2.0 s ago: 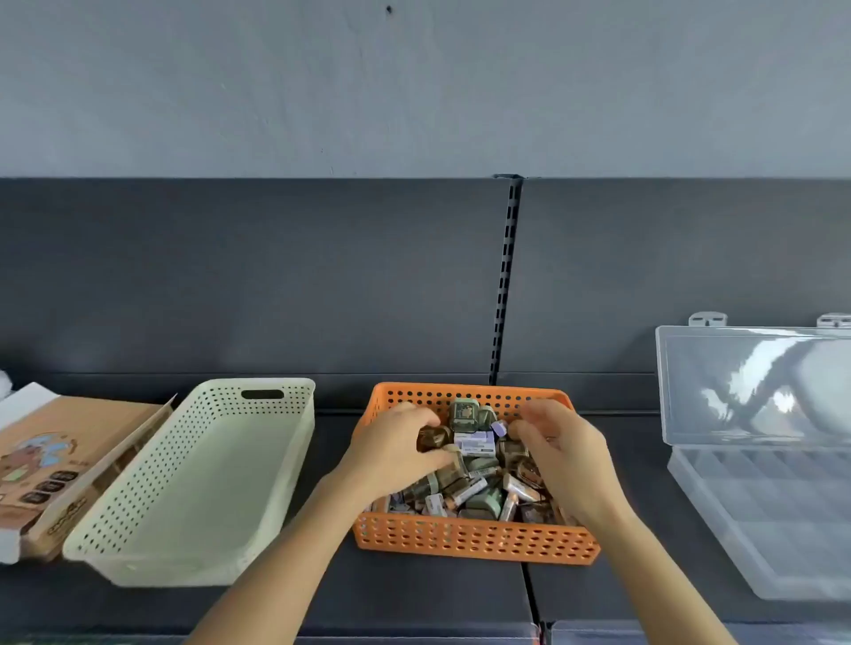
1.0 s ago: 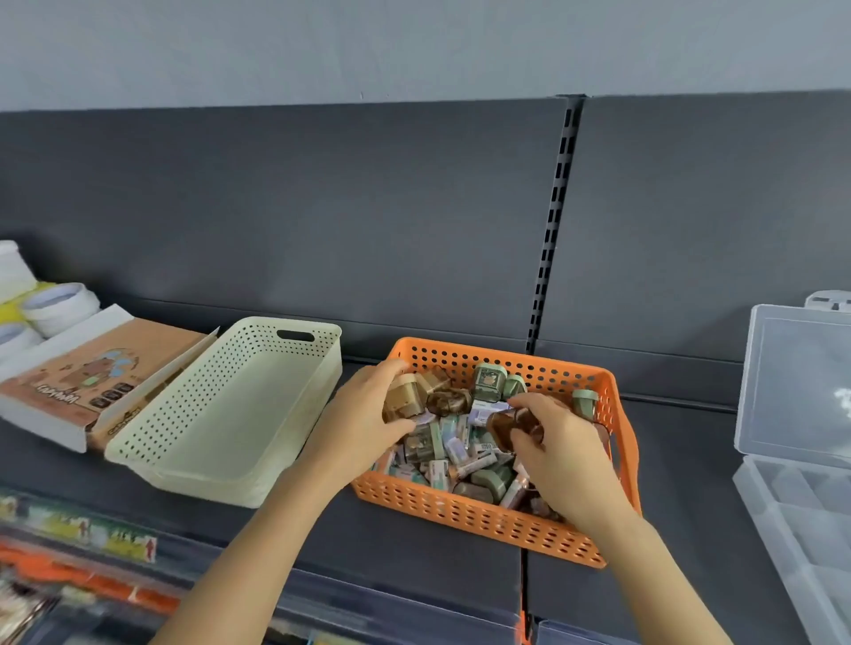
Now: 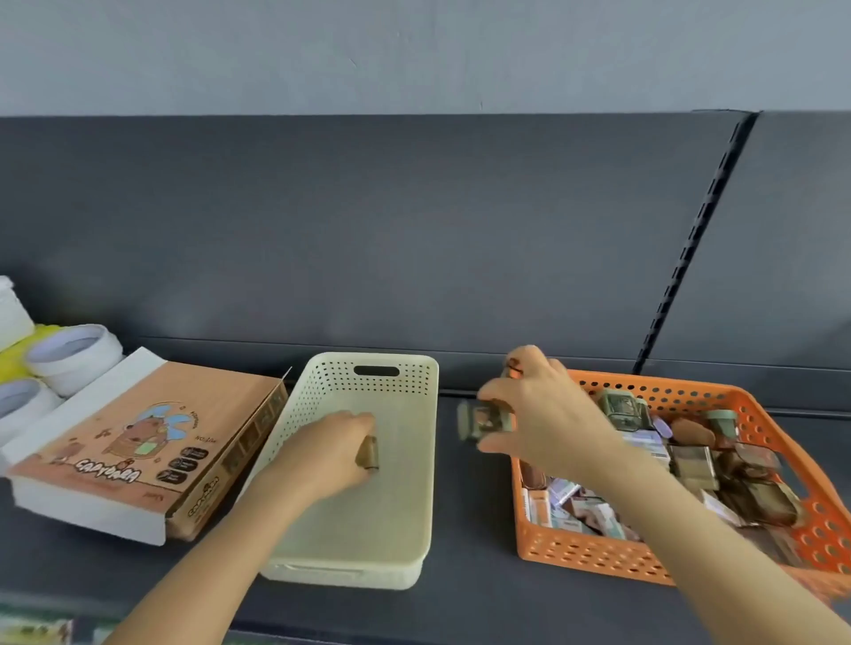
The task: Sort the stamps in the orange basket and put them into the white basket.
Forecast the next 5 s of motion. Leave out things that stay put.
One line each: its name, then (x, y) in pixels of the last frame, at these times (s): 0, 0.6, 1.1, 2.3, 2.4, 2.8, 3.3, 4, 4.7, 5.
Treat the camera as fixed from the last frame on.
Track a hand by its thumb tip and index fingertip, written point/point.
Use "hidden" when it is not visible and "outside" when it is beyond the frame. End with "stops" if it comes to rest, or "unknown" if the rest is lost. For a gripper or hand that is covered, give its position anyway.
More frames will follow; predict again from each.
tan translucent stamp: (367, 453) (345, 475) stops
brown translucent stamp: (513, 368) (442, 402) (394, 426) stops
green translucent stamp: (481, 420) (378, 446) hidden (384, 466) (384, 466) (384, 466) (384, 466) (384, 466) hidden hidden
brown stamp with tan cap: hidden hidden hidden (599, 429) (605, 418) (567, 386) (504, 401) (350, 440) (350, 534) (350, 534)
green translucent stamp: (620, 408) (620, 408) hidden (617, 410) (619, 410) (586, 409) (528, 422) (401, 400) (415, 407) (415, 407)
reddish-brown translucent stamp: (532, 468) (532, 468) (532, 468) (532, 468) (532, 468) (532, 468) (533, 462) (393, 433) (385, 450) (382, 457)
left hand: (365, 470)/(370, 442) (352, 464)/(339, 397) (531, 429)/(521, 368) (587, 439)/(580, 419) (597, 435)/(589, 414) (555, 402)/(543, 377) (496, 421)/(485, 400) (352, 449)/(347, 422) (454, 430)/(442, 378) (586, 456)/(579, 401)
right hand: (471, 439)/(471, 395) (373, 463)/(372, 429) (554, 411)/(546, 391) (627, 419)/(614, 382) (631, 420)/(618, 382) (583, 443)/(575, 420) (537, 479)/(529, 442) (390, 454)/(396, 425) (478, 436)/(469, 384) (636, 449)/(625, 401)

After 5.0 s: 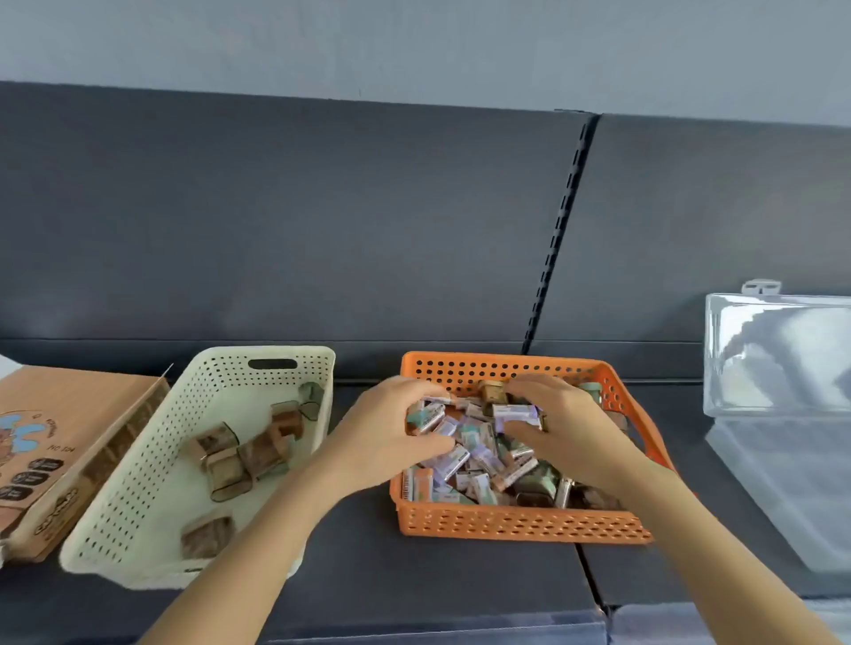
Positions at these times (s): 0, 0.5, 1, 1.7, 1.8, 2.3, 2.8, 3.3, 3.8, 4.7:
tan stamp with cream cap: (563, 435) (563, 435) (565, 435) (554, 414) (552, 412) (482, 392) (198, 445) (190, 453) (194, 467) (204, 493)
brown translucent stamp: hidden hidden (602, 426) (598, 436) (595, 437) (549, 397) (329, 402) (271, 437) (280, 425) (297, 404)
left hand: (454, 432)/(453, 381) (541, 420)/(545, 390) (575, 444)/(578, 401) (548, 408)/(567, 394) (544, 405)/(566, 389) (480, 394)/(483, 374) (229, 440)/(223, 408) (211, 471)/(208, 416) (355, 431)/(354, 383) (570, 488)/(550, 487)
right hand: (504, 422)/(499, 379) (602, 435)/(578, 397) (619, 425)/(601, 422) (619, 478)/(580, 444) (614, 478)/(580, 448) (544, 432)/(526, 383) (312, 433)/(302, 378) (266, 461)/(249, 410) (405, 418)/(397, 369) (591, 501)/(574, 477)

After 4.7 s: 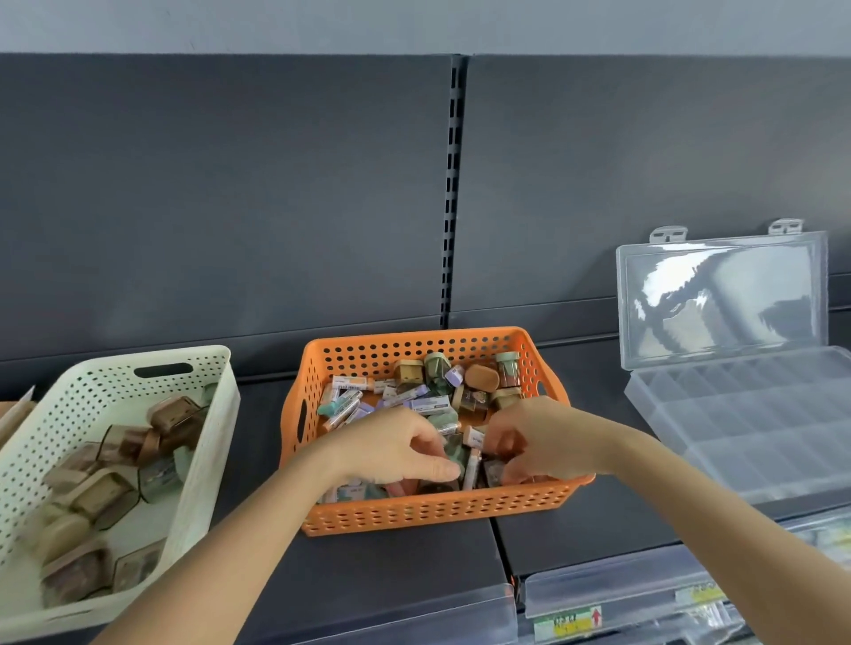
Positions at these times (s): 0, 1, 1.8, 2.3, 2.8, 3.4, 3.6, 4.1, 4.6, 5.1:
brown stamp with tan cap: (428, 468) (411, 421) (405, 396) (384, 388) (152, 423) (72, 489) (72, 478) (100, 495) stops
brown translucent stamp: (481, 379) (483, 376) (475, 372) (456, 358) (239, 376) (168, 449) (154, 448) (133, 424) stops
left hand: (466, 467)/(453, 466) (416, 388)/(424, 403) (392, 369)/(407, 369) (370, 368)/(384, 362) (152, 419)/(155, 382) (69, 500)/(71, 449) (91, 485)/(81, 431) (277, 413)/(277, 376) (415, 379)/(413, 347) (421, 363)/(392, 357)
right hand: (496, 474)/(482, 451) (493, 381)/(487, 368) (470, 368)/(492, 384) (452, 363)/(444, 369) (222, 387)/(215, 372) (132, 459)/(134, 439) (120, 463)/(134, 447) (352, 376)/(353, 359) (472, 378)/(469, 379) (458, 360)/(454, 362)

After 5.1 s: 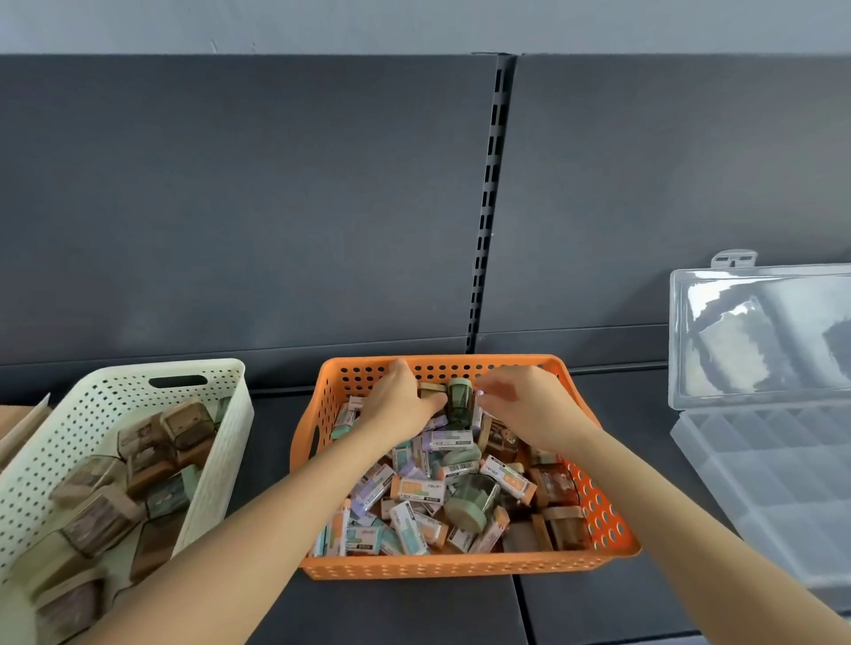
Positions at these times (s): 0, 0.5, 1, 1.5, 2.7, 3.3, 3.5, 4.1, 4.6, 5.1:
tan translucent stamp: (431, 394) (428, 382) (384, 390) (297, 390) hidden (89, 520) (89, 520) (89, 520) (89, 520) hidden
green translucent stamp: (459, 400) (465, 400) (447, 399) (406, 378) hidden (183, 482) stops
green translucent stamp: hidden hidden hidden hidden hidden hidden (459, 458) (432, 439) (415, 427) (274, 421)
green translucent stamp: (471, 504) (471, 504) (471, 504) (471, 504) (471, 504) (471, 504) (471, 504) (471, 504) (458, 507) (335, 432)
left hand: (443, 390)/(413, 381) (430, 391)/(411, 363) (388, 398)/(377, 361) (297, 401)/(291, 358) (217, 444)/(217, 391) (477, 458)/(505, 442) (459, 471)/(487, 438) (436, 449)/(453, 405) (429, 437)/(427, 383) (285, 441)/(282, 391)
right hand: (484, 391)/(480, 392) (483, 390)/(478, 389) (451, 400)/(474, 415) (399, 390)/(407, 389) (323, 445)/(312, 397) (535, 420)/(504, 412) (533, 424)/(513, 425) (497, 462)/(485, 453) (442, 525)/(461, 491) (325, 431)/(335, 420)

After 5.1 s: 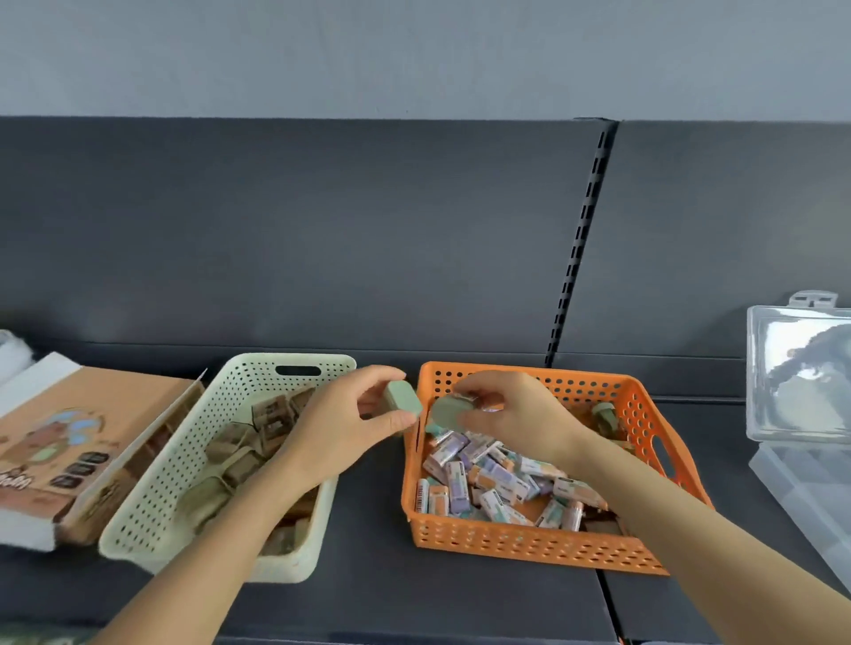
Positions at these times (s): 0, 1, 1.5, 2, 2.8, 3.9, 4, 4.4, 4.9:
green translucent stamp: (400, 399) (272, 436) (272, 436) (272, 436) (272, 436) (272, 436) (272, 436) hidden hidden
green translucent stamp: (451, 412) (292, 447) (217, 463) stops
tan translucent stamp: hidden hidden (588, 475) (589, 480) (590, 486) (496, 415) (483, 408) (334, 390) (224, 459)
brown translucent stamp: hidden hidden hidden hidden hidden (565, 439) (563, 420) (420, 393) (286, 446)
left hand: (411, 415)/(409, 374) (294, 434)/(296, 384) (516, 452)/(518, 404) (607, 509)/(624, 486) (599, 506)/(567, 479) (509, 429)/(506, 381) (496, 423)/(495, 374) (342, 402)/(339, 357) (229, 473)/(231, 436)
right hand: (446, 409)/(448, 404) (324, 405)/(322, 361) (548, 419)/(544, 379) (619, 399)/(606, 381) (629, 418)/(616, 395) (566, 447)/(563, 431) (559, 434)/(555, 425) (412, 415)/(407, 405) (283, 463)/(283, 439)

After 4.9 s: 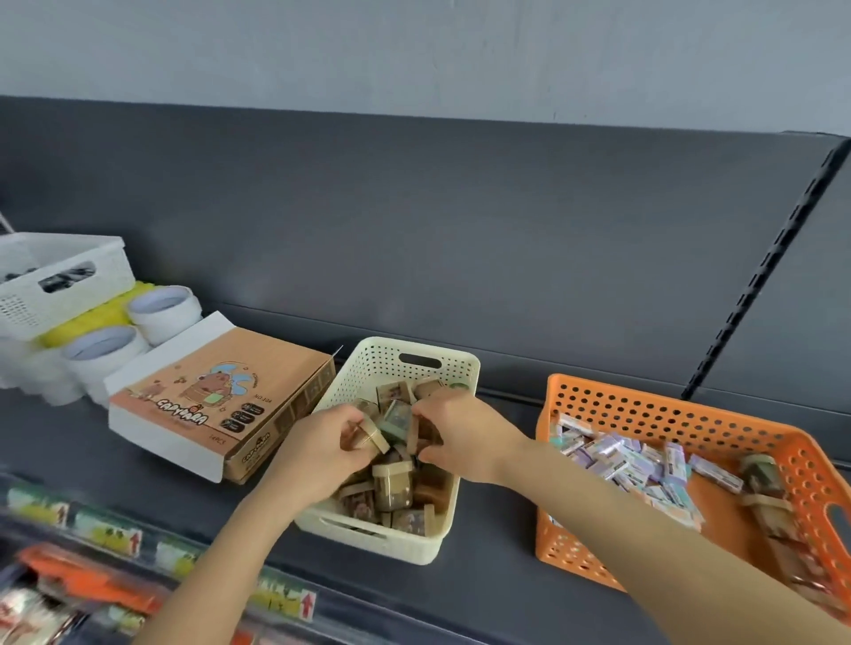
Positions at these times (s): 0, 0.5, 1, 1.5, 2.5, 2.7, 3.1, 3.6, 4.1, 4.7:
tan translucent stamp: (367, 434) (395, 438) (424, 443) (424, 443) (424, 443) (424, 443) hidden hidden hidden hidden
green translucent stamp: (761, 475) (761, 475) (761, 475) (767, 478) (656, 449) (643, 443) (565, 407) (388, 391) (402, 392) (420, 394)
tan translucent stamp: (770, 515) (770, 515) (770, 515) (770, 515) (750, 506) (721, 489) (660, 425) (452, 397) stops
left hand: (375, 448)/(376, 413) (512, 450)/(510, 396) (718, 502)/(715, 453) (737, 469)/(771, 462) (664, 457)/(667, 428) (651, 451)/(649, 431) (575, 411)/(577, 378) (397, 390)/(395, 361) (461, 393)/(454, 350) (778, 534)/(771, 494)
right hand: (421, 449)/(420, 425) (555, 441)/(549, 389) (768, 530)/(758, 507) (831, 514)/(808, 476) (757, 506)/(755, 509) (732, 498)/(706, 475) (667, 434)/(655, 402) (451, 395)/(445, 373) (521, 392)/(507, 366) (805, 468)/(775, 438)

